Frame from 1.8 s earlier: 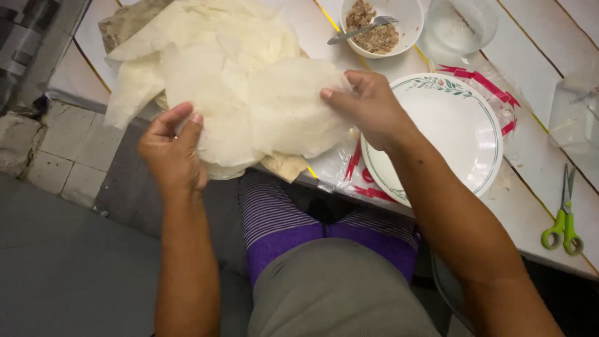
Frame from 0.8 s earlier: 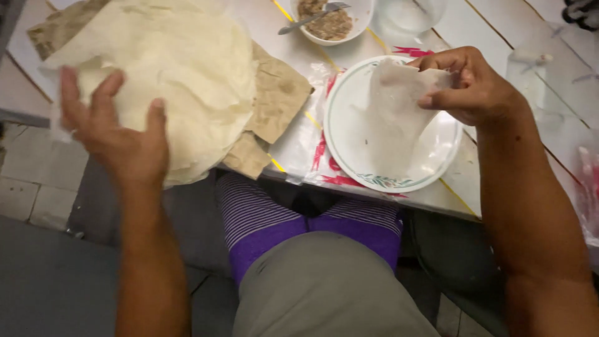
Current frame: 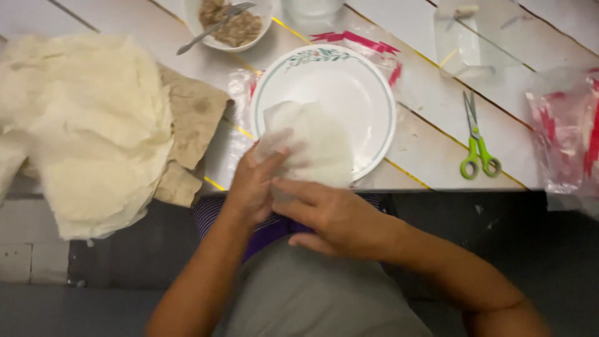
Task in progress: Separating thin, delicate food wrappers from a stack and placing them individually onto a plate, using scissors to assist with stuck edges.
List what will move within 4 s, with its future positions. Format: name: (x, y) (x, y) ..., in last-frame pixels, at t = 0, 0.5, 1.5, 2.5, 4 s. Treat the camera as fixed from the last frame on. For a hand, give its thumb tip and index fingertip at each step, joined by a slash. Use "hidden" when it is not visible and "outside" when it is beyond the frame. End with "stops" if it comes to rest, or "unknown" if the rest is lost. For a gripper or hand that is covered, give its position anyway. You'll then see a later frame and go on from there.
thin translucent wrapper piece: (309, 145) (303, 154) (303, 137) (323, 116) (269, 112)
left hand: (290, 149)/(288, 130) (288, 137)/(301, 124) (273, 124)/(273, 100) (292, 111)/(272, 57) (254, 82)/(252, 73)
right hand: (288, 242)/(271, 207) (337, 158)/(332, 101) (345, 122)/(342, 119) (344, 108)/(349, 78) (297, 159)/(308, 132)

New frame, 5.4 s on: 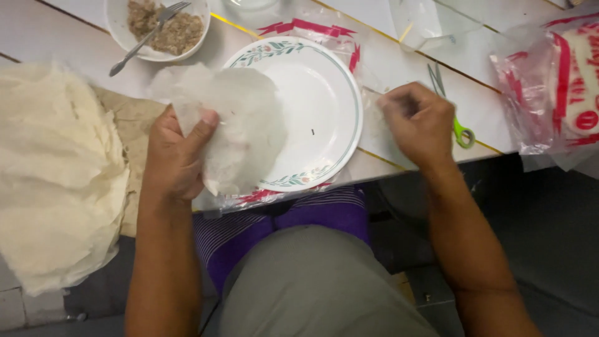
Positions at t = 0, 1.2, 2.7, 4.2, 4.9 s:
thin translucent wrapper piece: (232, 126) (272, 135) (271, 133) (275, 120) (279, 118)
left hand: (215, 107)/(209, 107) (257, 118)/(239, 76) (243, 126)/(229, 80) (235, 86)/(244, 104) (249, 95)/(240, 111)
right hand: (384, 100)/(386, 98) (295, 139)/(292, 104) (281, 120)/(282, 110) (312, 76)/(297, 98) (312, 90)/(306, 74)

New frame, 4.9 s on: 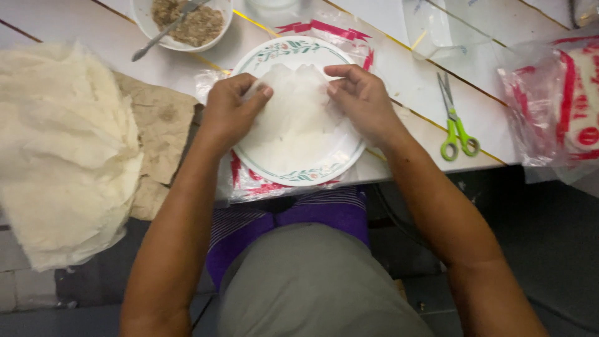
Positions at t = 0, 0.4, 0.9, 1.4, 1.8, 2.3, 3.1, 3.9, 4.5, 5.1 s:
large thin wrapper sheet: hidden hidden hidden hidden hidden hidden hidden (21, 160) outside (80, 168)
left hand: (268, 89)/(257, 103) (267, 108)/(255, 75) (146, 209)/(141, 202) (23, 284)/(24, 272) (111, 267)/(112, 253) outside outside (76, 161)/(70, 152) outside outside
right hand: (330, 88)/(324, 73) (325, 108)/(323, 77) (318, 112)/(315, 82) (221, 254)/(202, 231) outside outside outside (262, 273)/(244, 248) (246, 253)/(238, 230) (111, 157)/(87, 76)

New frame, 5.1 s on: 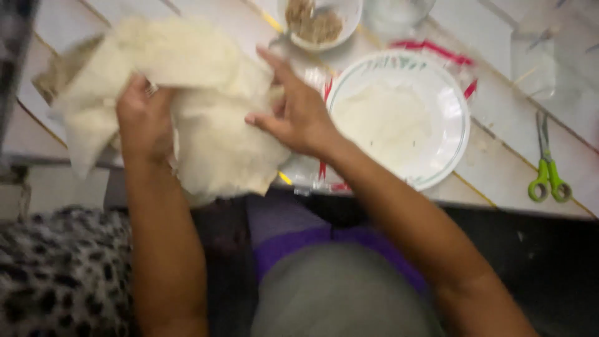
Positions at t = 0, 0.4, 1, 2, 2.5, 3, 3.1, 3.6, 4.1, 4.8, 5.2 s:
large thin wrapper sheet: (220, 126) (219, 129) (225, 134) (256, 148) (322, 126) (352, 130) (355, 130) (347, 133) (346, 138) (349, 126) (356, 126)
left hand: (179, 80)/(172, 63) (180, 94)/(165, 79) (189, 111)/(162, 85) (265, 114)/(264, 73) (308, 117)/(316, 74) (328, 110)/(331, 99) (332, 105)/(336, 95) (342, 114)/(350, 105) (343, 104)/(352, 95) (342, 93)/(351, 87) (340, 93)/(350, 91)
right hand: (249, 122)/(261, 49) (341, 166)/(346, 145) (402, 226)/(408, 207) (314, 89)/(310, 90) (407, 83)/(401, 74) (410, 118)/(412, 116) (424, 114)/(421, 124) (414, 116)/(442, 53) (402, 102)/(398, 98) unknown

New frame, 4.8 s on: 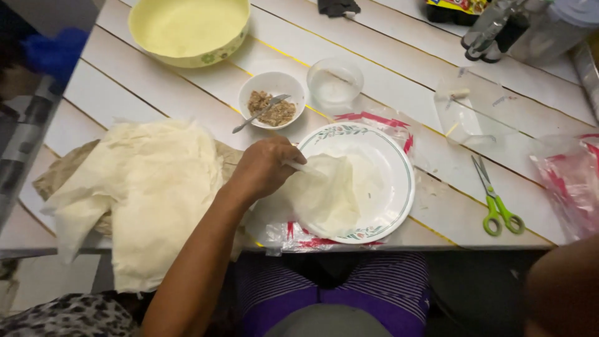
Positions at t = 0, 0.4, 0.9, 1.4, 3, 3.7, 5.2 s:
large thin wrapper sheet: (304, 195) (309, 193) (325, 196) (337, 195) (315, 205) (306, 201) (218, 188)
left hand: (295, 168)/(301, 163) (292, 168)/(300, 166) (297, 171)/(307, 170) (302, 177)/(313, 175) (291, 189)/(303, 174) (295, 158)/(308, 148) (188, 166)/(172, 156)

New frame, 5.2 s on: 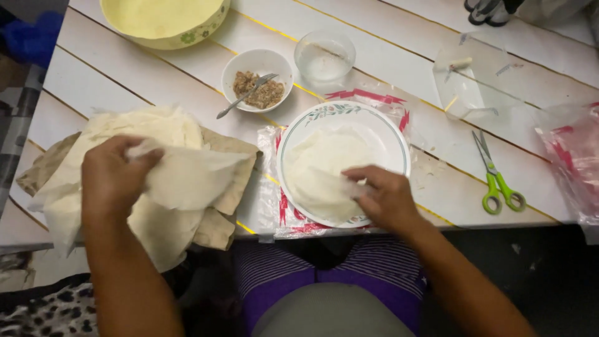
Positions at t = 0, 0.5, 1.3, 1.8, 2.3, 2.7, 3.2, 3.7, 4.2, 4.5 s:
thin translucent wrapper piece: (328, 154) (328, 154) (328, 154) (328, 154) (328, 154) (327, 171) (338, 162) (335, 158) (328, 170) (335, 164)
large thin wrapper sheet: (192, 176) (178, 183) (178, 183) hidden hidden hidden hidden hidden hidden hidden
thin translucent wrapper piece: (328, 192) (334, 217) (289, 174) (236, 168) (199, 168) (192, 166) stops
left hand: (163, 154)/(146, 144) (167, 157)/(120, 133) (271, 156)/(269, 161) (212, 154)/(206, 133) (202, 163)/(175, 138) (299, 174)/(295, 142) (307, 152)/(304, 142) (322, 124)/(318, 125) (317, 146)/(313, 133) (318, 153)/(312, 145)
right hand: (352, 193)/(346, 177) (357, 203)/(354, 196) (313, 184)/(322, 154) (325, 209)/(317, 170) (354, 186)/(353, 167) (342, 140)/(343, 132) (360, 135)/(357, 129) (371, 133)/(366, 114) (357, 130)/(354, 132) (363, 128)/(360, 133)

